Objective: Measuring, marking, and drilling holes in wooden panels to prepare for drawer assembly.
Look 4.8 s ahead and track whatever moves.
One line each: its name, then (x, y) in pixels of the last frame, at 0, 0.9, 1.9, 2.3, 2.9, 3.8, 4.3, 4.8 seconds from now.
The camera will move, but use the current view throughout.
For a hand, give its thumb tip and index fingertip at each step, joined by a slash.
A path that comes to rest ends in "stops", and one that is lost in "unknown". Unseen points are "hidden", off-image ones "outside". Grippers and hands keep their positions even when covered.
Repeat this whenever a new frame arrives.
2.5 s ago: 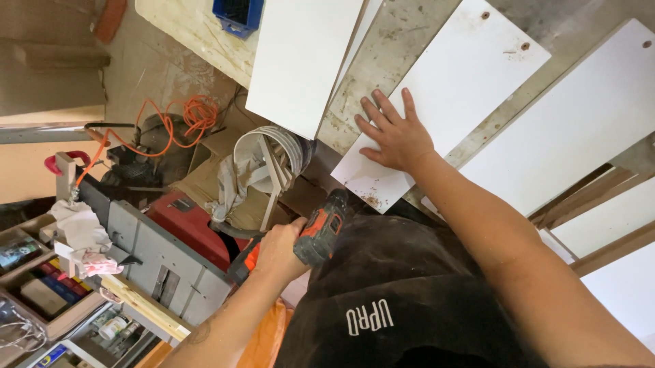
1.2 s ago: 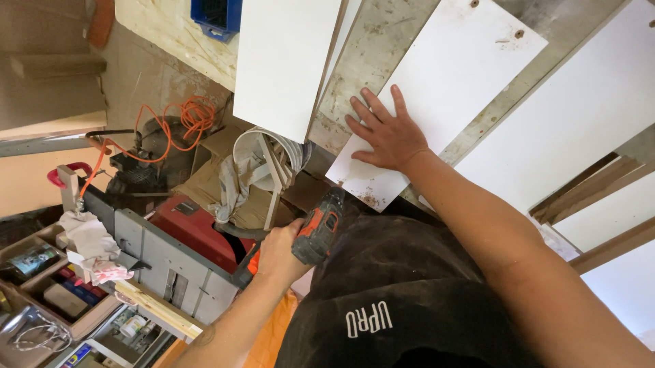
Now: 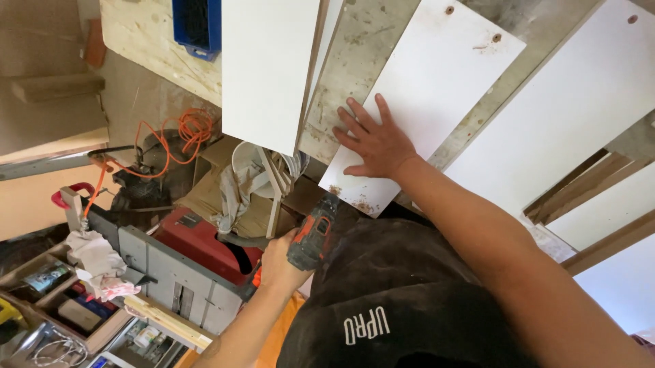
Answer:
orange and black cordless drill: (310, 235) (253, 286) (276, 311) (278, 309) (234, 284) outside outside outside
white panel with corner holes: (424, 104) (424, 104) (424, 104) (424, 104) (424, 104) (424, 104) (424, 104) (402, 139)
left hand: (315, 256)/(306, 237) (273, 292)/(269, 281) (297, 312)/(289, 301) (302, 312)/(274, 290) (258, 273)/(240, 249) outside outside outside
right hand: (344, 173)/(335, 132) (342, 239)/(329, 200) (335, 218)/(323, 186) (420, 65)/(479, 24) (360, 227)/(331, 203) unknown

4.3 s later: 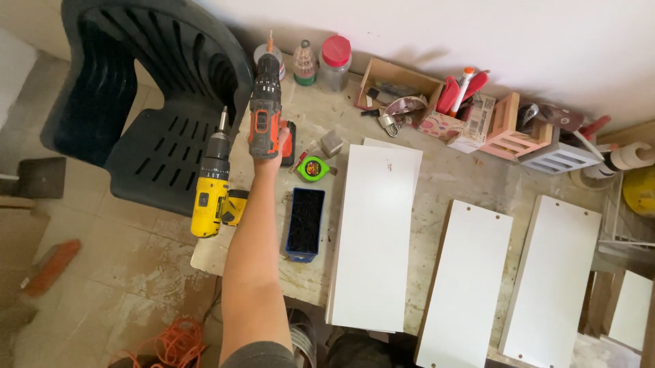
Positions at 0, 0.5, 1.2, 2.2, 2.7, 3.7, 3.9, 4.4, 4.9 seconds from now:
white panel with corner holes: (466, 286) (470, 288) (478, 284) (494, 279) (483, 270) (490, 275) (481, 273) (458, 270) (446, 264)
left hand: (289, 128)/(271, 111) (291, 137)/(279, 127) (373, 275)/(368, 264) (491, 333)/(461, 295) (485, 329)/(462, 295) (481, 332)/(458, 298) (477, 328)/(458, 297) (444, 320)/(433, 291) (436, 309)/(413, 287)

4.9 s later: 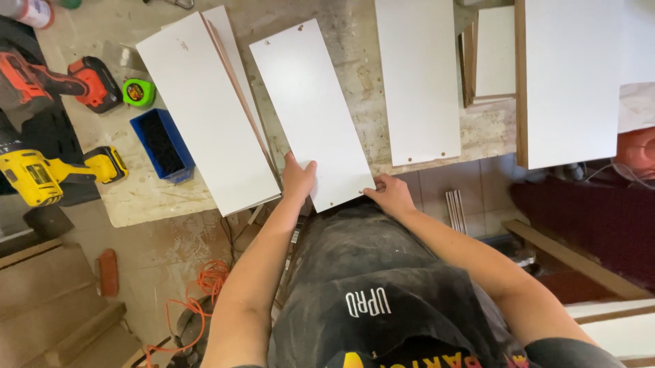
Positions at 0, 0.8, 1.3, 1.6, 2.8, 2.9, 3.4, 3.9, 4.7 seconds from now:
orange and black cordless drill: (41, 82) (41, 82) (41, 82) (41, 82) (26, 68) (16, 85) (301, 265) (325, 260) (319, 240)
white panel with corner holes: (311, 114) (321, 123) (323, 120) (325, 120) (311, 105) stops
left hand: (314, 161)/(293, 152) (266, 57)/(249, 40) (268, 31)/(263, 35) (258, 30)/(259, 36) (61, 56)/(53, 59) (60, 76)/(48, 79) (311, 265)/(298, 251) (342, 261)/(326, 262) (325, 243)/(323, 251)
right hand: (362, 192)/(373, 184) (303, 47)/(308, 20) (305, 16)/(306, 10) (305, 18)/(308, 16) (342, 156)/(331, 140) (325, 143)/(312, 130) (316, 155)/(293, 145) stops

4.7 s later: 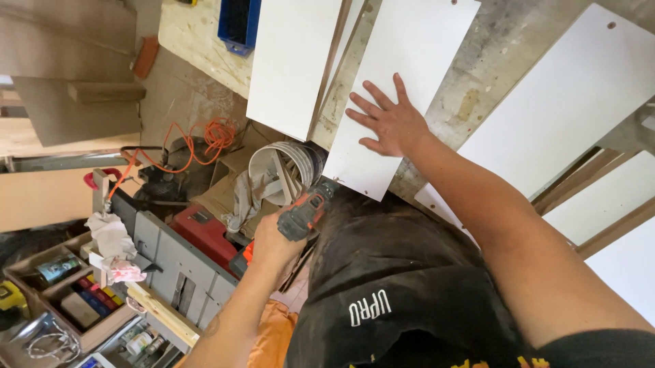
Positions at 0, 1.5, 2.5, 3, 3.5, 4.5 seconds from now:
orange and black cordless drill: (301, 217) (320, 239) (335, 237) (335, 234) (332, 229) (268, 245)
left hand: (302, 225)/(297, 227) (324, 251)/(314, 249) (334, 249)/(328, 245) (334, 249)/(330, 245) (334, 248)/(324, 255) (281, 262)/(280, 256)
right hand: (360, 140)/(348, 112) (361, 142)/(350, 114) (360, 143)/(348, 114) (359, 142)/(347, 114) (357, 145)/(344, 113) (376, 205)/(355, 186)

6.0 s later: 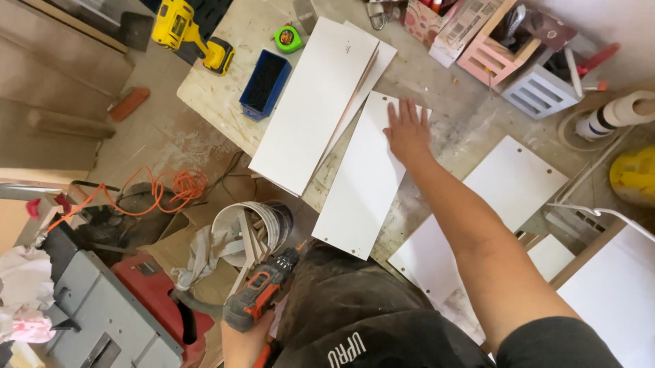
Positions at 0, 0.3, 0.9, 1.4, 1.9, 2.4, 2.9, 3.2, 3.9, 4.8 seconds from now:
orange and black cordless drill: (260, 288) (253, 276) (170, 105) outside outside outside outside stops
white panel with corner holes: (370, 176) (370, 176) (369, 181) (368, 179) (373, 189) (372, 183) (373, 185) (369, 180) (380, 183) (398, 190)
left hand: (267, 313)/(261, 291) (266, 294)/(255, 276) (211, 105)/(217, 105) outside outside outside (274, 91)/(270, 79) (308, 232)/(306, 213) (337, 253)/(332, 241) (256, 106)/(262, 91)
right hand: (386, 128)/(392, 104) (365, 128)/(390, 96) (361, 123)/(384, 102) (376, 111)/(396, 101) (396, 112)/(401, 112) (398, 108)/(400, 108) (372, 204)/(395, 203) (348, 235)/(382, 228) (332, 226)/(373, 215) (378, 219)/(399, 208)

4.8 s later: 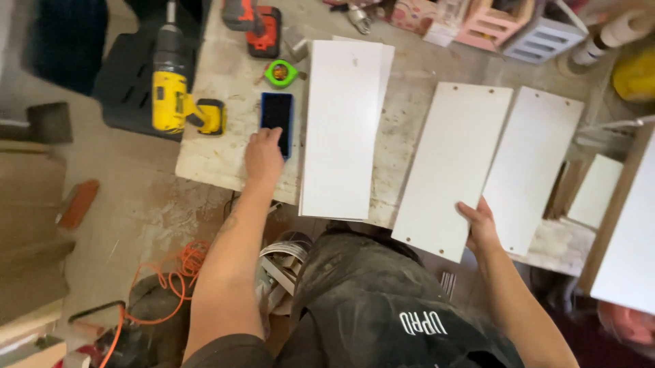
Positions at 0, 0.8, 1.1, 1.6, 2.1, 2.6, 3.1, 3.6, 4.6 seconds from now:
white panel with corner holes: (452, 170) (440, 167) stops
yellow cordless drill: (176, 96) (176, 96) (176, 96) (176, 96) (176, 96) (163, 85) (278, 169) (383, 158) (429, 136)
bunch of black screws: hidden hidden hidden (327, 158) (406, 206) (431, 156) (450, 115) stops
left hand: (277, 149)/(278, 132) (279, 137)/(280, 137) (277, 133)/(275, 133) (321, 150)/(320, 141) (223, 134)/(183, 128) (195, 90)/(189, 95) (311, 171)/(301, 157) (396, 177)/(384, 160) (437, 152)/(431, 136)
right hand: (454, 204)/(464, 185) (431, 199)/(461, 205) (432, 193)/(459, 188) (353, 136)/(328, 144) (404, 186)/(393, 197) (453, 180)/(444, 186) (437, 135)/(437, 138) (497, 99)/(489, 100) (473, 100)/(470, 105)

